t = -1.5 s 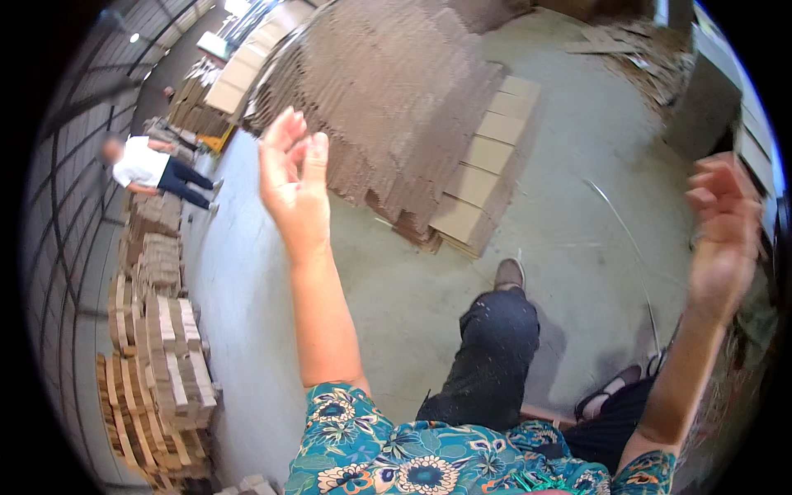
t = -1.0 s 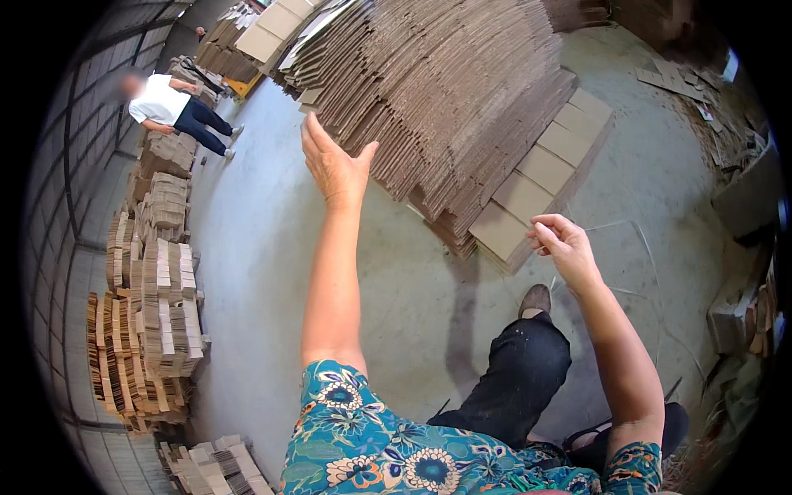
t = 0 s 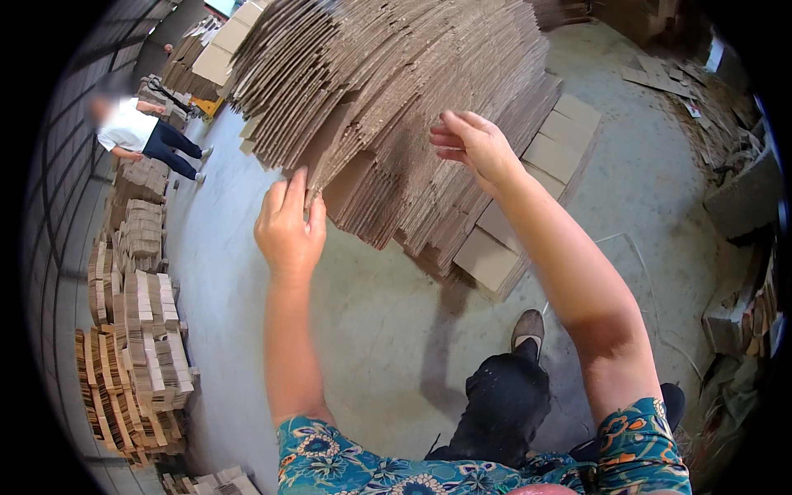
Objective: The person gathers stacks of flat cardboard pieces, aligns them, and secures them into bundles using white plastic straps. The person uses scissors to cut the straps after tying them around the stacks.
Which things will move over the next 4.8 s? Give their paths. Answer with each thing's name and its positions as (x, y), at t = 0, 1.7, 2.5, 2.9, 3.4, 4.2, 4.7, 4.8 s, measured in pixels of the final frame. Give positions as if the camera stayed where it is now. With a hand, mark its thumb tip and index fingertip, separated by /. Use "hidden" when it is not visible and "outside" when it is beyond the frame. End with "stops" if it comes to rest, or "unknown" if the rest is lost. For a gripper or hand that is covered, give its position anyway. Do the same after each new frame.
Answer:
thick stack of flat cardboard: (303, 80) (427, 115) (658, 207) (704, 295) (695, 276) (637, 292) (648, 286) (651, 285)
left hand: (315, 200)/(304, 170) (385, 186)/(330, 90) (669, 110)/(634, 67) (655, 248)/(656, 221) (608, 273)/(605, 260) (608, 288)/(590, 280) stops
right hand: (449, 111)/(439, 118) (502, 142)/(472, 145) (772, 212)/(770, 188) (699, 364)/(735, 336) (660, 349)/(694, 328) (643, 301)/(656, 305) (677, 255)/(697, 244) (679, 255)/(697, 240)

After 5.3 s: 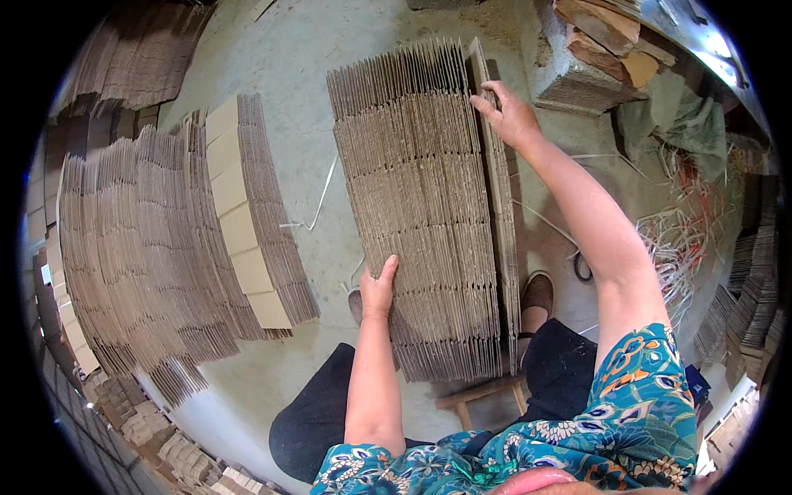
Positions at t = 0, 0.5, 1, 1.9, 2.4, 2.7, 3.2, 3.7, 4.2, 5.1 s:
left hand: (393, 257)/(385, 255) (394, 258)/(386, 256) (395, 259)/(387, 256) (399, 257)/(392, 254) (400, 258)/(393, 254) (402, 258)/(392, 255) (404, 258)/(392, 254) (407, 258)/(394, 255) stops
right hand: (472, 101)/(486, 87) (470, 84)/(484, 80) (452, 87)/(477, 84) (464, 82)/(463, 73) (440, 83)/(456, 76) (423, 87)/(452, 82) (429, 85)/(443, 79) (425, 84)/(441, 74) (416, 91)/(433, 77) (404, 90)/(416, 80)

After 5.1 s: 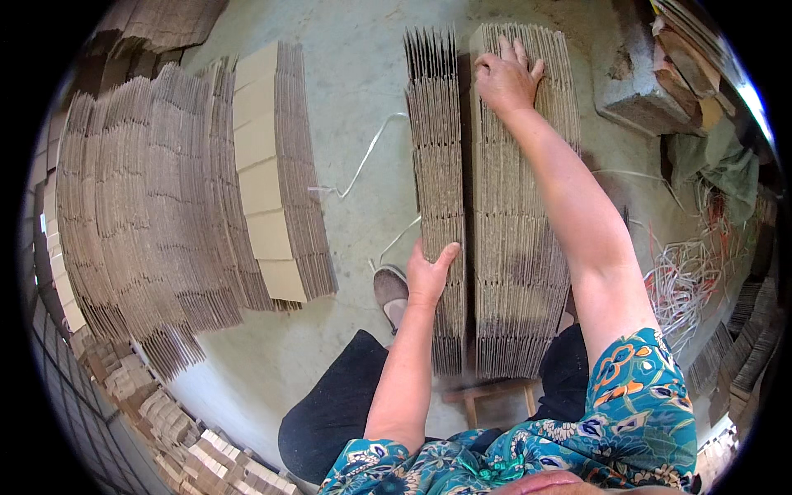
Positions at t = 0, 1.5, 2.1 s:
right hand: (472, 69)/(484, 62) (448, 71)/(466, 62) (442, 71)/(455, 58)

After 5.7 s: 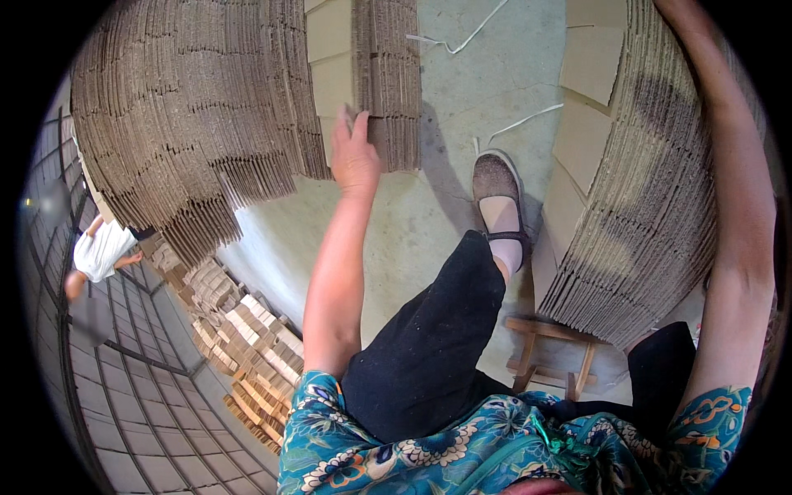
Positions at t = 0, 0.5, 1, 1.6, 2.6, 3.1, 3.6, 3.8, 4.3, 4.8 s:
thick stack of flat cardboard: hidden hidden (644, 161) (680, 118) (662, 138) (602, 95) (607, 103) (621, 114) (657, 147) (652, 140)
thin stack of flat cardboard: (343, 68) (346, 71) (336, 44) (314, 4) hidden (780, 236) (720, 189) (711, 178) hidden hidden
left hand: (368, 143)/(367, 116) (395, 143)/(373, 121) (359, 147)/(347, 129) (327, 155)/(301, 132) (706, 303)/(717, 279) (649, 229)/(649, 215) (651, 224)/(661, 217) (665, 186)/(674, 173) (592, 124)/(549, 102) (590, 126)/(552, 108)

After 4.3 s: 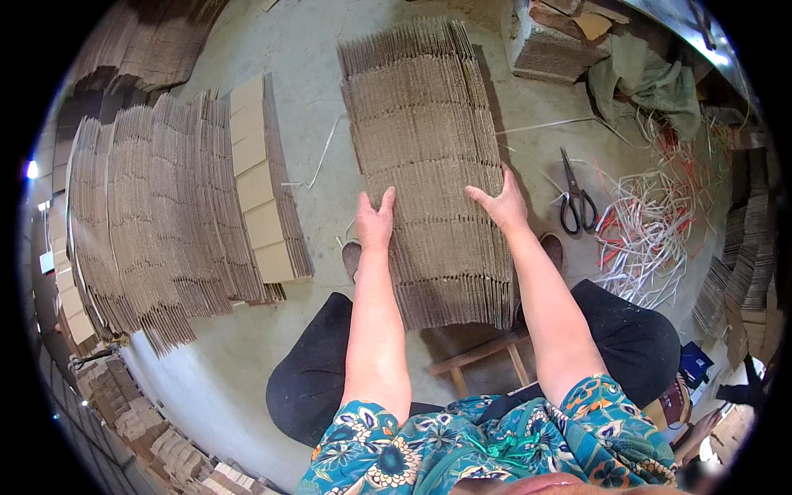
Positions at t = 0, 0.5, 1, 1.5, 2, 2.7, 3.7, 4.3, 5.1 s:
white plastic strap: (544, 124) (544, 124) (544, 124) (544, 124) (544, 124) (523, 127) (259, 148) (279, 142) (237, 155)
white plastic strap: (542, 173) (542, 173) (542, 173) (510, 162) (536, 229) stops
left hand: (388, 190)/(367, 194) (386, 191)/(368, 196) (503, 197)/(485, 154) (496, 198)/(484, 156) unknown
right hand: (468, 190)/(502, 165) (479, 182)/(498, 169) (490, 178)/(496, 168) (511, 170)/(514, 167) (518, 143)/(517, 132) (498, 147)/(494, 147) (360, 166)/(362, 163) (347, 153)/(352, 152) (343, 144)/(345, 143)

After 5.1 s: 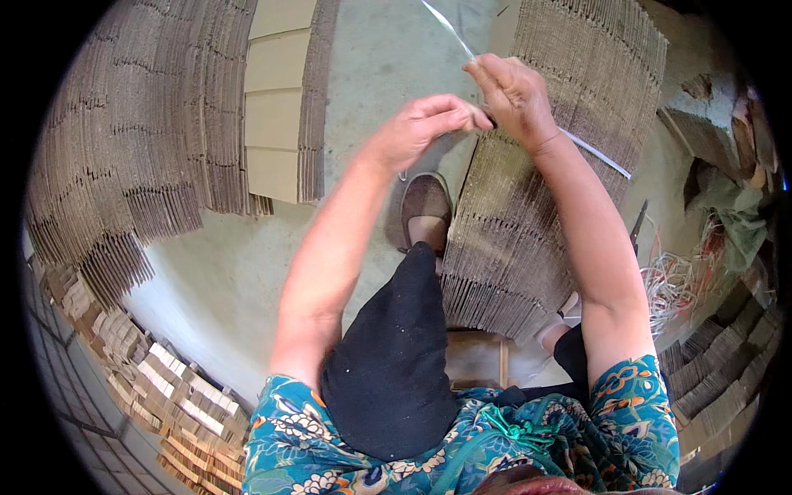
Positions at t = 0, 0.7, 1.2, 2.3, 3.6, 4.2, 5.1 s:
white plastic strap: (495, 99) (511, 118) (483, 116) (509, 102) (496, 96) (485, 98) (498, 87)
left hand: (457, 110)/(471, 124) (484, 103)/(490, 88) (471, 89)/(489, 91) (465, 83)/(472, 95) (493, 90)/(493, 102) (462, 88)/(477, 101) (494, 100)/(491, 98)
right hand: (475, 71)/(475, 68) (404, 80)/(408, 76) (432, 84)/(452, 77) (537, 110)/(551, 109) (485, 52)/(478, 57) (497, 97)/(497, 94) (504, 92)/(506, 82)

